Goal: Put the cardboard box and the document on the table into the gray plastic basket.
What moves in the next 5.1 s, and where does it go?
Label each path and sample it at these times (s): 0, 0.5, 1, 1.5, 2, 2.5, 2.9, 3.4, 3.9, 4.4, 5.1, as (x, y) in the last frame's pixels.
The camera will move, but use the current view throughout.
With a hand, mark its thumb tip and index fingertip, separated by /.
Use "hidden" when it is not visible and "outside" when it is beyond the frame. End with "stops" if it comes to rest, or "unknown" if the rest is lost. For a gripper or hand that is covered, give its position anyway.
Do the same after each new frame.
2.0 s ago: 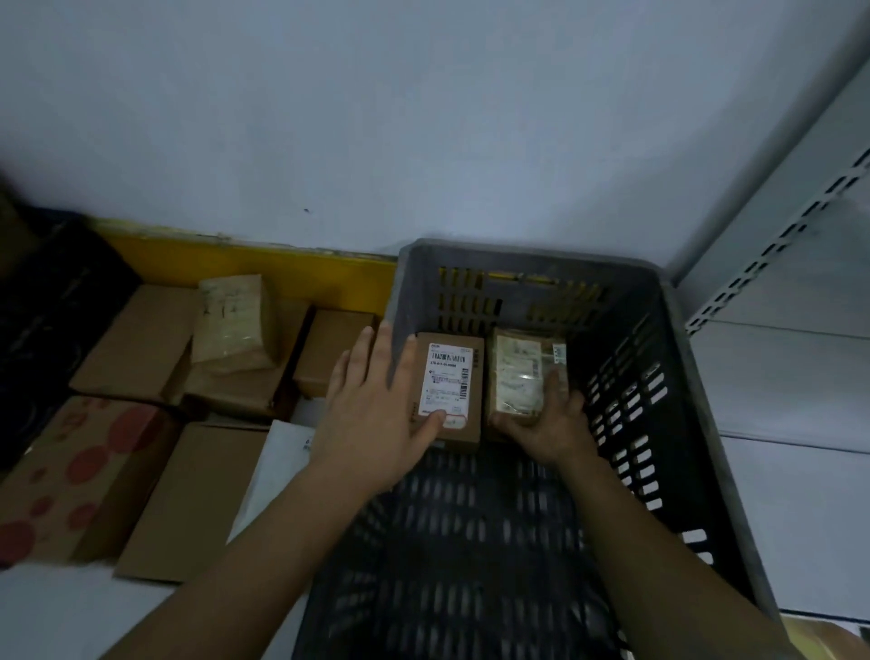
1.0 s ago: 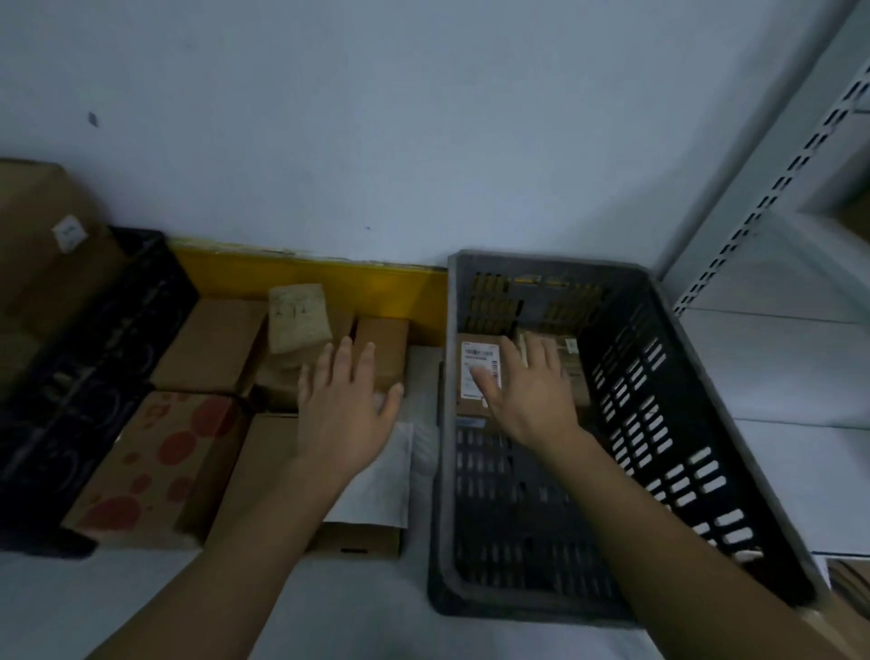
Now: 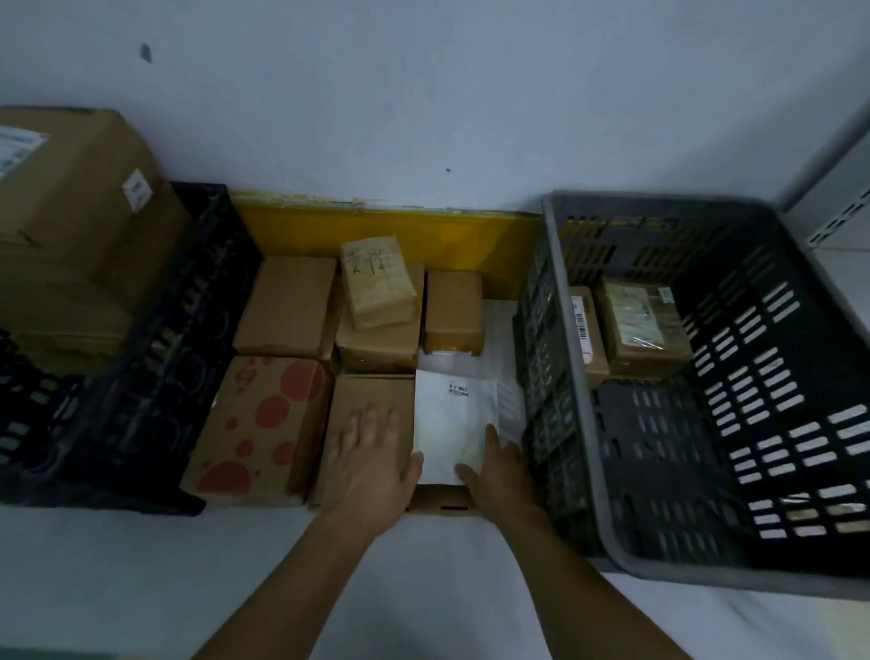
white document envelope: (458, 427) (460, 397) (429, 362) (545, 357) (681, 381) (603, 451) (610, 451) (602, 441) (617, 470) stops
left hand: (417, 453)/(391, 411) (437, 420)/(419, 388) (377, 369)/(395, 371) (483, 349)/(464, 290) (611, 392)/(580, 324) (600, 378)/(566, 320) (588, 382)/(563, 323) (583, 381)/(561, 324) (584, 378)/(562, 321) (489, 389)/(459, 338) (406, 485)/(397, 434)
right hand: (459, 466)/(493, 429) (467, 439)/(471, 414) (464, 427)/(469, 400) (594, 391)/(618, 325) (698, 388)/(695, 353) (598, 474)/(586, 418) (615, 480)/(598, 423) (582, 481)/(586, 419) (587, 459)/(585, 403) (589, 385)/(599, 340) (456, 493)/(493, 445)

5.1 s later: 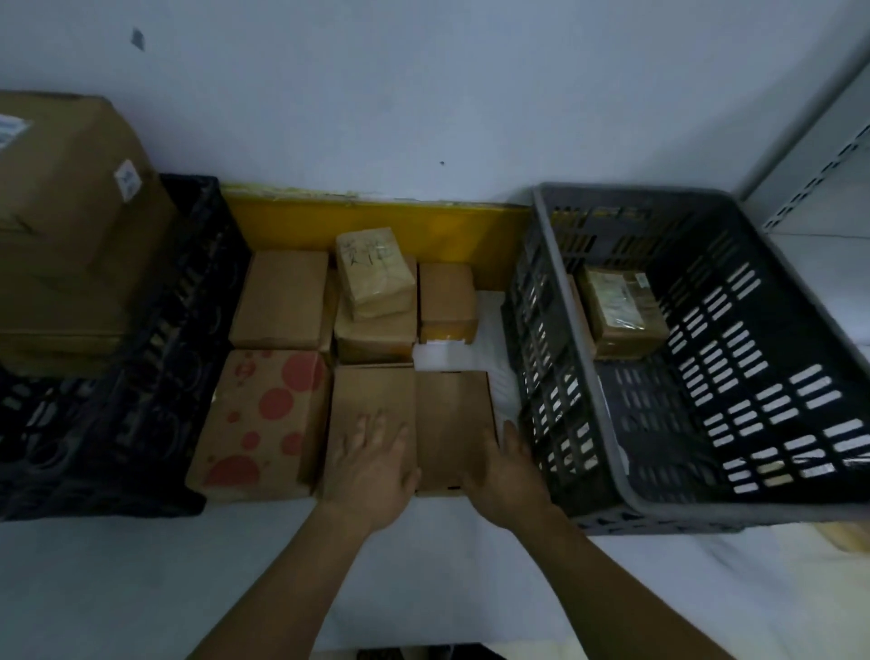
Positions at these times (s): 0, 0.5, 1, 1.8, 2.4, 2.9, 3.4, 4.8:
flat cardboard box with handwriting below its label: (454, 427) (452, 423) (462, 402) (442, 337) (503, 354) (586, 314) (707, 281) (641, 420)
left hand: (416, 467)/(402, 420) (414, 494)/(401, 450) (408, 481)/(395, 466) (394, 338)/(412, 335) (463, 269)/(430, 184) (505, 277)/(503, 261) (596, 272)/(582, 226) (637, 364)/(600, 308)
right hand: (462, 473)/(492, 427) (448, 481)/(478, 434) (488, 435)/(496, 391) (477, 382)/(499, 348) (552, 332)/(540, 310) (679, 318)/(734, 262) (706, 331)/(774, 253) (656, 449)/(640, 387)

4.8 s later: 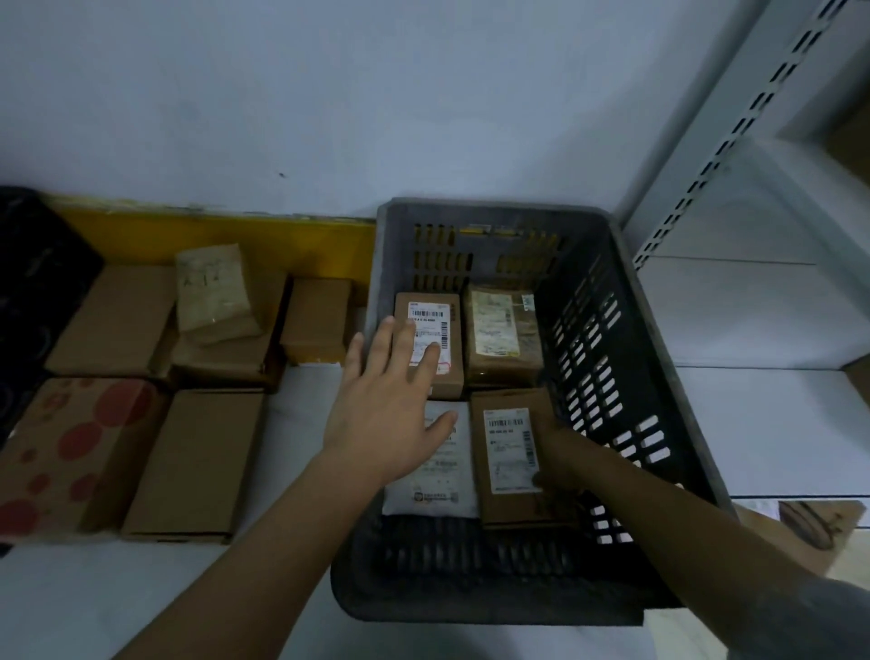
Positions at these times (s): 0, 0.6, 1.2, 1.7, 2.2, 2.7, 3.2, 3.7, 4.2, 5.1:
flat cardboard box with handwriting above its label: (196, 461) (196, 461) (196, 461) (196, 461) (212, 454) (192, 451) (160, 424) (124, 416) (127, 372) (476, 380)
left hand: (455, 411)/(431, 344) (448, 405)/(425, 341) (289, 407)/(270, 364) (170, 507)/(159, 448) (171, 518)/(189, 480) (174, 471)/(186, 437) (122, 421)/(130, 410) (78, 373)/(34, 309) (97, 323)/(130, 311) (406, 365)/(403, 326)
right hand: (534, 488)/(534, 416) (519, 457)/(540, 411) (397, 383)/(436, 342) (214, 494)/(258, 435) (241, 500)/(285, 456) (218, 490)/(225, 471) (164, 480)/(200, 448) (206, 424)/(211, 381) (206, 365)/(275, 291) (529, 387)/(559, 314)

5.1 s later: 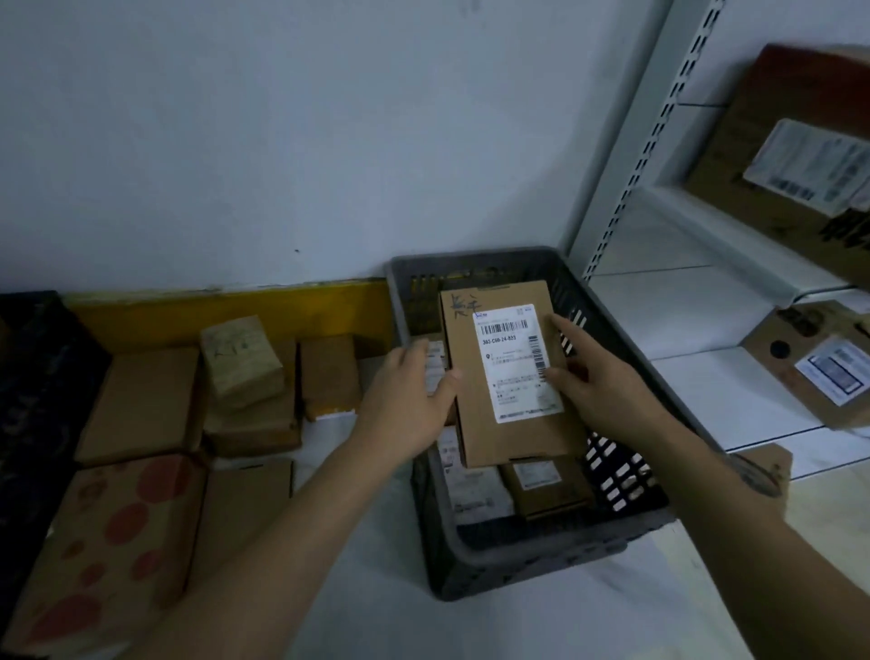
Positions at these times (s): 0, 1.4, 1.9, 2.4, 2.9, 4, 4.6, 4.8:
flat cardboard box with handwriting above its label: (513, 370) (463, 478) (475, 475) stops
flat cardboard box with red stamp and small sticker: (245, 514) (245, 514) (245, 514) (245, 514) (253, 528) (245, 474) (244, 455) (242, 463)
left hand: (459, 369)/(442, 346) (455, 414)/(435, 368) (400, 407)/(371, 373) (244, 542)/(216, 497) (273, 583)/(246, 543) (243, 486)/(251, 482) (194, 454)/(213, 443) (213, 412)/(168, 353)
right hand: (549, 370)/(556, 314) (481, 466)/(474, 432) (440, 400)/(452, 390) (294, 481)/(321, 445) (297, 562)/(320, 514) (235, 555)/(249, 511) (292, 470)/(293, 435) (291, 445)/(272, 421)

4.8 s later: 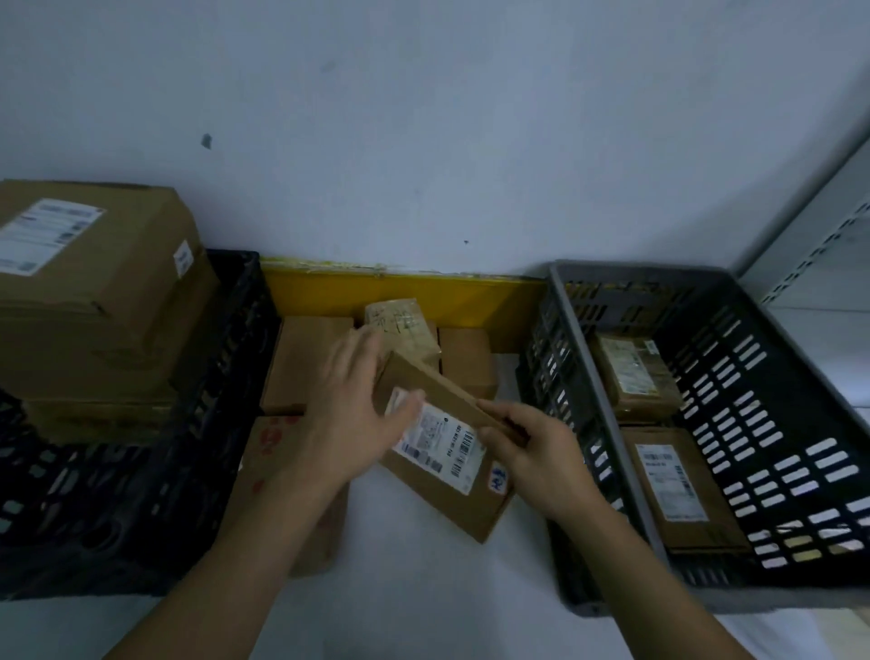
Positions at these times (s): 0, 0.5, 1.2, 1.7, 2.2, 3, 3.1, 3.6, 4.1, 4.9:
flat cardboard box with red stamp and small sticker: (444, 444) (457, 372) (749, 378) (703, 457) (673, 476) (690, 483) stops
cardboard box with red dots: (276, 476) (276, 476) (276, 476) (276, 476) (276, 476) (276, 476) (276, 476) (276, 476) (276, 476) (294, 480)
left hand: (420, 390)/(379, 328) (420, 354)/(411, 363) (676, 395)/(633, 371) (668, 438)/(627, 382) (661, 443)/(617, 395) (663, 426)/(620, 380) (660, 423)/(612, 373) (448, 485)/(398, 438) (321, 544)/(267, 503) (334, 512)/(274, 475)
right hand: (484, 435)/(475, 410) (545, 388)/(586, 340) (799, 419)/(851, 353) (733, 461)/(708, 414) (703, 498)/(679, 438) (701, 479)/(685, 440) (683, 467)/(679, 430) (571, 443)/(579, 401) (384, 568)/(406, 507) (366, 510)/(389, 470)

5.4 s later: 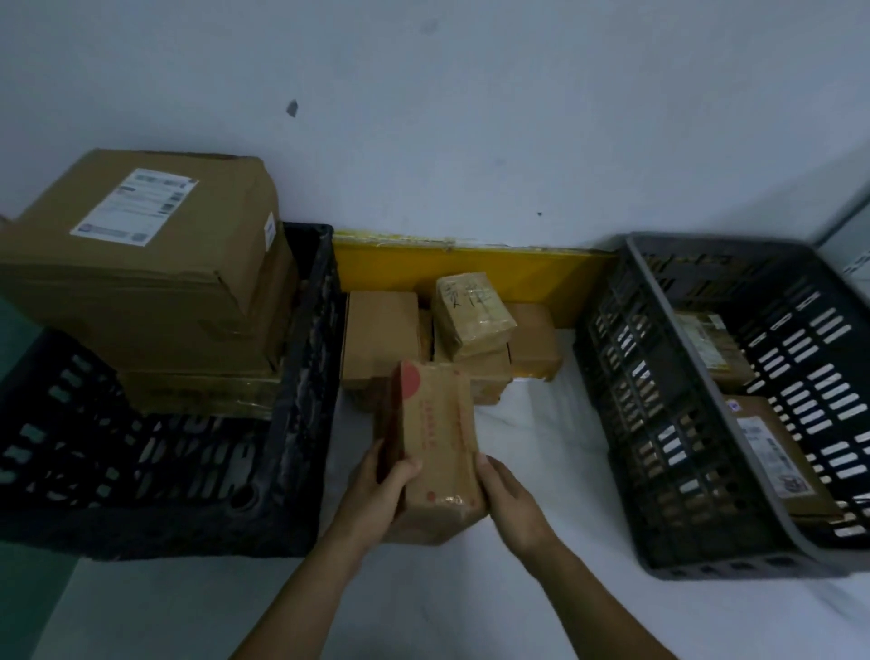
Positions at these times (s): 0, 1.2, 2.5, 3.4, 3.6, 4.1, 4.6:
cardboard box with red dots: (432, 449) (453, 404) (490, 365) (728, 340) outside (741, 416) (699, 444)
left hand: (421, 461)/(404, 435) (420, 398)/(414, 384) (461, 324)/(473, 333) (665, 321)/(665, 303) (739, 346)/(676, 292) (777, 413)/(718, 346) (748, 432)/(702, 363)
right hand: (478, 454)/(473, 457) (488, 431)/(504, 380) (547, 386)/(586, 344) (795, 367)/(776, 358) outside (788, 411)/(779, 424) (730, 448)/(732, 414)

